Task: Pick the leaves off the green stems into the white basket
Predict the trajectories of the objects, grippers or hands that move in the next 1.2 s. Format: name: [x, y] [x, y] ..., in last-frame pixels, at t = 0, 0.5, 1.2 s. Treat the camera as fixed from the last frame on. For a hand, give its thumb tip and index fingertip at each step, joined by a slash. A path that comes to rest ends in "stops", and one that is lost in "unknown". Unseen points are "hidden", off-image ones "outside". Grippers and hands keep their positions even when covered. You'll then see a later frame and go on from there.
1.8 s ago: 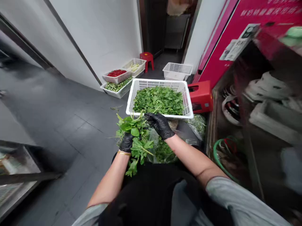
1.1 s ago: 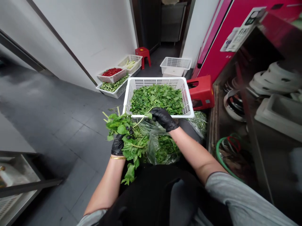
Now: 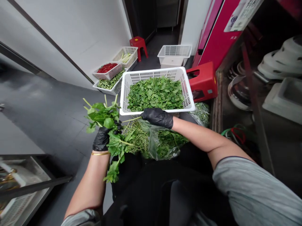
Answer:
bunch of leafy green stems: [110, 129] [104, 135] [110, 146]
left hand: [116, 123]/[114, 122] [100, 129]/[101, 133] [109, 141]/[110, 144]
right hand: [144, 117]/[142, 119] [156, 103]/[152, 95] [132, 125]/[133, 114]

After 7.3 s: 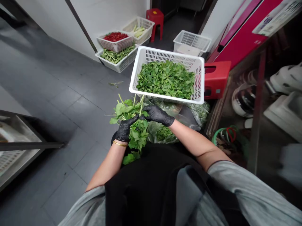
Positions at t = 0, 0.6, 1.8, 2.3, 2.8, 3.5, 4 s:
bunch of leafy green stems: [133, 123] [132, 123] [127, 122] [130, 120] [132, 117] [119, 111] [109, 110]
left hand: [138, 119]/[135, 115] [137, 120]/[132, 117] [131, 114]/[131, 110] unknown
right hand: [136, 120]/[139, 117] [139, 114]/[147, 119] [167, 99]/[169, 101] unknown

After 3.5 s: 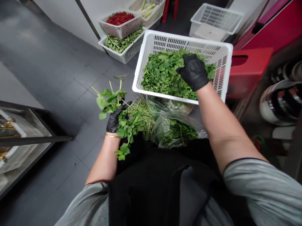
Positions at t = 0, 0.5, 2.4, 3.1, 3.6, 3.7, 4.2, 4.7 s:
bunch of leafy green stems: [120, 116] [110, 114] [129, 129] [124, 128] [131, 129] [131, 132] [133, 130] [123, 131]
left hand: [124, 106]/[126, 102] [115, 104]/[115, 104] [134, 126]/[137, 120] [127, 124]/[126, 118] [136, 127]/[136, 120] [140, 132]/[139, 123] [140, 130]/[137, 118] [132, 124]/[130, 121]
right hand: [179, 68]/[182, 56] [129, 136]/[138, 136] [140, 99]/[140, 96] [153, 94]/[152, 99] [160, 94]/[154, 97] [159, 95]/[154, 97] [136, 125]/[138, 119] [177, 64]/[175, 68]

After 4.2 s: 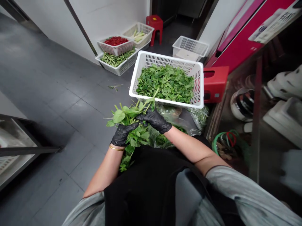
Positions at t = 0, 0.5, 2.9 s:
bunch of leafy green stems: [132, 124] [123, 126] [120, 122]
left hand: [139, 123]/[136, 115] [131, 120]/[129, 118] [122, 114]/[125, 111]
right hand: [136, 117]/[136, 115] [164, 74]/[163, 78] [144, 105]/[146, 112]

